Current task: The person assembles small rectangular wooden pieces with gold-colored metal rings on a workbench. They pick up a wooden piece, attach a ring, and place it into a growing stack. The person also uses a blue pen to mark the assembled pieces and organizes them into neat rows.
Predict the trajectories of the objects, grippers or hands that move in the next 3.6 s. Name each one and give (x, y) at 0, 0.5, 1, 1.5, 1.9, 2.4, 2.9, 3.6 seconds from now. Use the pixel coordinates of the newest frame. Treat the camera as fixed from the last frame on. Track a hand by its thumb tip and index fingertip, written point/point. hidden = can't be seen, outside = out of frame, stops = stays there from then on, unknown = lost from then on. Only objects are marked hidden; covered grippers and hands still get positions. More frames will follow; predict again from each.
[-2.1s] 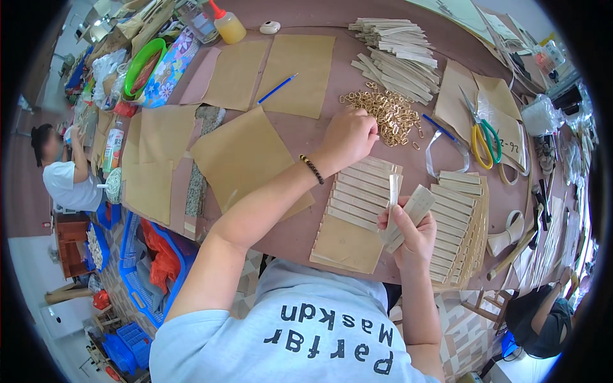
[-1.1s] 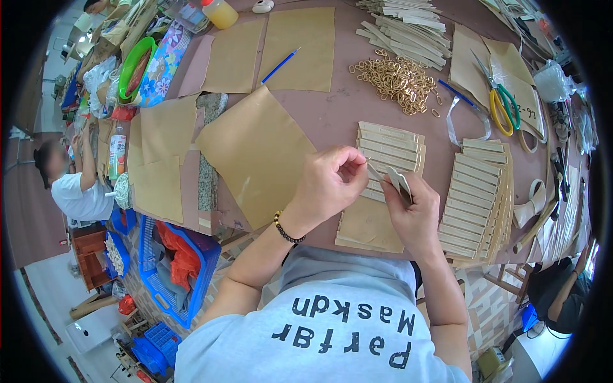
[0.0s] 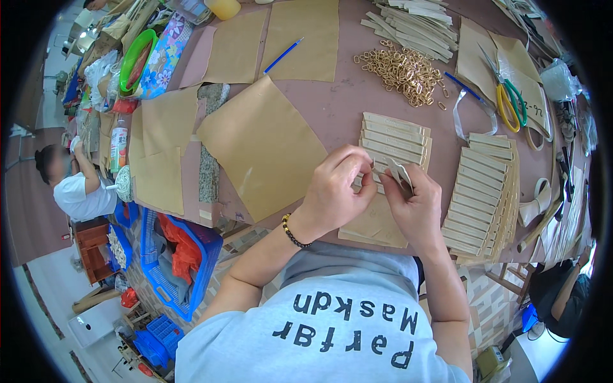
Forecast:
bunch of beige strips: (401, 174) (403, 174) (418, 177) (395, 212) (398, 210) (411, 195) (402, 189) (419, 194)
thin beige strip: (381, 173) (384, 174) (381, 175) (395, 160) (391, 173) (403, 170) (373, 198) (379, 200)
small gold metal ring: (373, 169) (372, 175) (363, 173) (361, 172) (378, 178) (399, 175) hidden hidden
left hand: (367, 176)/(365, 171) (369, 186)/(367, 173) (361, 179)/(346, 173) (362, 180)/(352, 166) (372, 188)/(374, 184) (375, 208)/(374, 195) (357, 233)/(357, 216) (356, 232)/(357, 216)
right hand: (385, 179)/(392, 175) (386, 181)/(392, 175) (402, 172)/(405, 170) (404, 172)/(401, 168) (396, 178)/(397, 176) (399, 177)/(396, 176) (390, 202)/(393, 208) (403, 204)/(407, 206)

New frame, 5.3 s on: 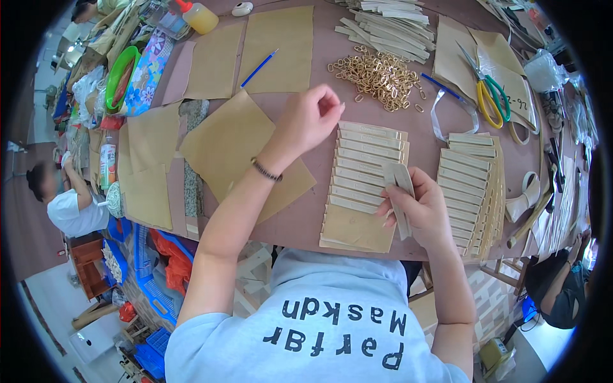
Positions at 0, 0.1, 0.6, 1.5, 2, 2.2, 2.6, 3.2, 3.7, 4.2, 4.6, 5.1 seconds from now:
bunch of beige strips: (401, 196) (385, 190) (388, 201) (372, 194) (371, 190) (371, 189) (374, 188) (371, 192) (426, 196) (384, 201) (387, 201) (389, 195)
thin beige strip: hidden hidden (373, 191) (356, 188) (353, 182) (353, 182) (355, 186) (357, 201) (361, 178) (378, 172) (382, 178) (380, 163)
small gold metal ring: (343, 103) (350, 140) (347, 173) (343, 178) (346, 179) (345, 180) (348, 188) (349, 200) (335, 189) (350, 181) (354, 183) (373, 168)
left hand: (343, 110)/(336, 108) (346, 144)/(341, 143) (342, 180)/(339, 174) (337, 183)/(334, 178) (340, 188)/(337, 185) (338, 187)/(337, 185) (338, 196)/(342, 190) (343, 206)/(338, 198) (330, 191)/(325, 184) (346, 192)/(345, 178) (347, 194)/(346, 184) (332, 181)/(344, 179)
right hand: (388, 189)/(387, 181) (376, 188)/(379, 181) (366, 188)/(385, 194) (360, 193)/(363, 186) (358, 189)/(361, 184) (359, 190)/(361, 183) (361, 195)/(364, 184) (360, 201)/(362, 194) (437, 163)/(428, 165) (370, 180)/(373, 183) (369, 184)/(369, 188) (377, 166)/(377, 167)

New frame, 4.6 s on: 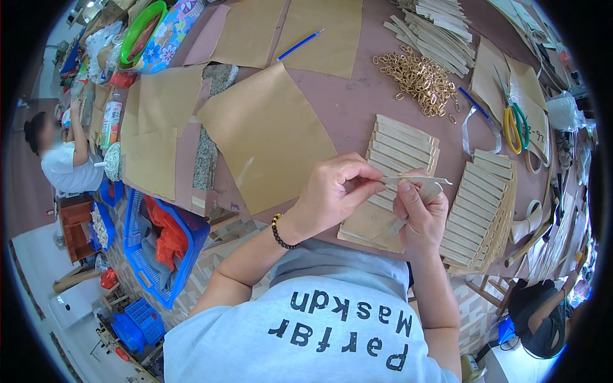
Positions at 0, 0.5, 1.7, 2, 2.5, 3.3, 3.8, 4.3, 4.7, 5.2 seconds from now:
bunch of beige strips: (417, 202) (419, 197) (416, 203) (417, 203) (412, 206) (396, 211) (397, 211) (417, 212) (418, 209) (438, 201)
thin beige strip: (415, 179) (416, 164) (412, 177) (417, 178) (414, 181) (374, 210) (373, 211) (375, 210) (377, 211) (380, 212)
small gold metal ring: (385, 179) (408, 168) (405, 176) (407, 176) (405, 182) hidden hidden hidden hidden hidden
left hand: (376, 189)/(377, 179) (366, 173)/(376, 174) (371, 196)/(378, 189) (380, 199)/(379, 192) (382, 206)/(378, 202) (347, 240)/(353, 224) (348, 240)/(352, 225) (346, 240)/(352, 226) (345, 239)/(351, 226) (383, 157)/(378, 146)
right hand: (403, 183)/(401, 187) (413, 167)/(411, 167) (407, 180)/(410, 182) (408, 181)/(409, 185) (406, 187)/(406, 187) (386, 215)/(386, 218) (385, 214)/(387, 219) (403, 224)/(411, 220) (402, 221)/(414, 219) (432, 200)/(424, 180)

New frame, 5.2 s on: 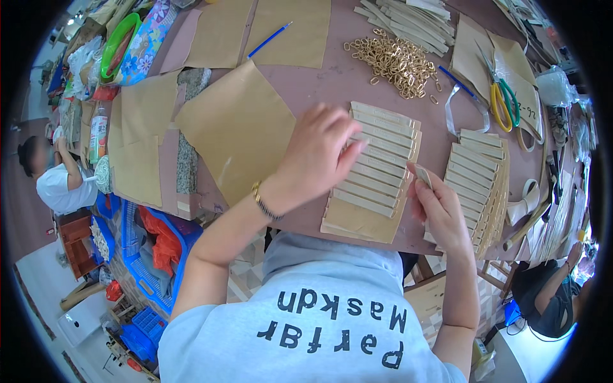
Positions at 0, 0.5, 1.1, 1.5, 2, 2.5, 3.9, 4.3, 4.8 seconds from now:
bunch of beige strips: (424, 187) (407, 193) (389, 190) (409, 162) (403, 183) (389, 184) (381, 181) (369, 181) (379, 182)
thin beige strip: hidden hidden (383, 192) (375, 197) (372, 171) (367, 171) (361, 174) (358, 178) (364, 177)
small gold metal ring: hidden (381, 97) (368, 161) (356, 173) (354, 167) (353, 163) (353, 171) stops
left hand: (360, 145)/(354, 134) (381, 101)/(371, 98) (363, 170)/(355, 163) (353, 183)/(342, 176) (347, 170)/(344, 162) (344, 172)/(344, 166) (348, 182)/(346, 176) (349, 185)/(347, 180) (350, 187)/(350, 180)
right hand: (417, 185)/(408, 166) (408, 169)/(392, 169) (390, 167)/(380, 174) (412, 157)/(404, 166) (374, 182)/(381, 177) (372, 183)/(375, 179) (365, 183)/(365, 174) (364, 187)/(359, 173) (364, 184)/(363, 176)

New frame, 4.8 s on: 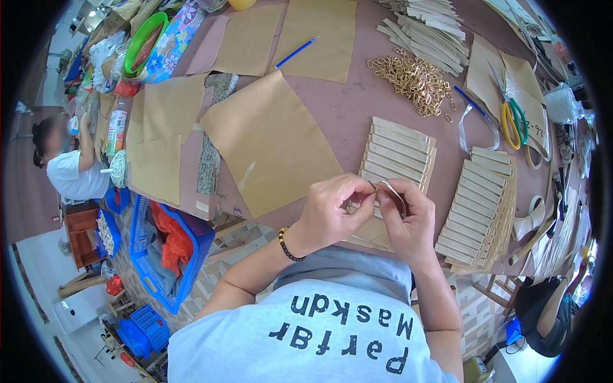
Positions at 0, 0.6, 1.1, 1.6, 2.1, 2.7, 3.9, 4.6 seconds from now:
bunch of beige strips: (396, 193) (396, 193) (396, 195) (398, 198) (409, 202) (415, 201) (397, 216) (397, 213)
thin beige strip: (382, 189) (382, 190) (379, 192) (379, 194) (395, 173) (408, 180) (367, 226) (367, 222)
left hand: (368, 197)/(369, 190) (367, 194)/(369, 190) (359, 199)/(364, 191) (359, 197)/(359, 189) (361, 187)/(358, 177) (366, 185)/(370, 173) (344, 248)/(350, 232) (343, 246)/(348, 233)
right hand: (382, 195)/(382, 187) (381, 195)/(385, 188) (381, 198)/(384, 189) (390, 194)/(390, 187) (416, 184)/(408, 172) (410, 180)/(403, 172) (378, 224)/(379, 227) (380, 223)/(381, 227)

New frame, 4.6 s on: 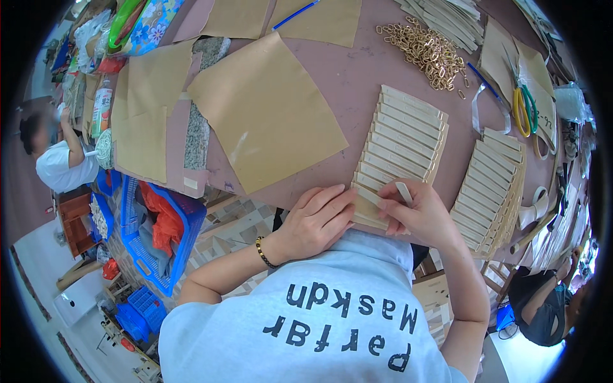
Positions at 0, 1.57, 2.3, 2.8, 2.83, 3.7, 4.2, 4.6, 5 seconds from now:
bunch of beige strips: (404, 191) (435, 194) (400, 152) (395, 155) (395, 155) (396, 156) (389, 164) (386, 173) (385, 176)
small gold metal ring: hidden hidden (388, 139) (389, 150) (389, 150) (393, 152) (384, 158) (383, 169) (381, 173)
left hand: (344, 224)/(350, 211) (403, 56)/(398, 51) (379, 146)/(378, 143) (379, 157)/(381, 153) (379, 158)/(381, 153) (382, 159)/(385, 155) (375, 163)/(374, 162) (365, 176)/(379, 168) (371, 180)/(379, 173)
right hand: (386, 201)/(386, 205) (435, 182)/(427, 172) (400, 159)/(403, 157) (400, 160)/(401, 160) (400, 160)/(401, 160) (398, 161)/(395, 153) (395, 171)/(399, 164) (393, 182)/(390, 171) (393, 182)/(389, 173)

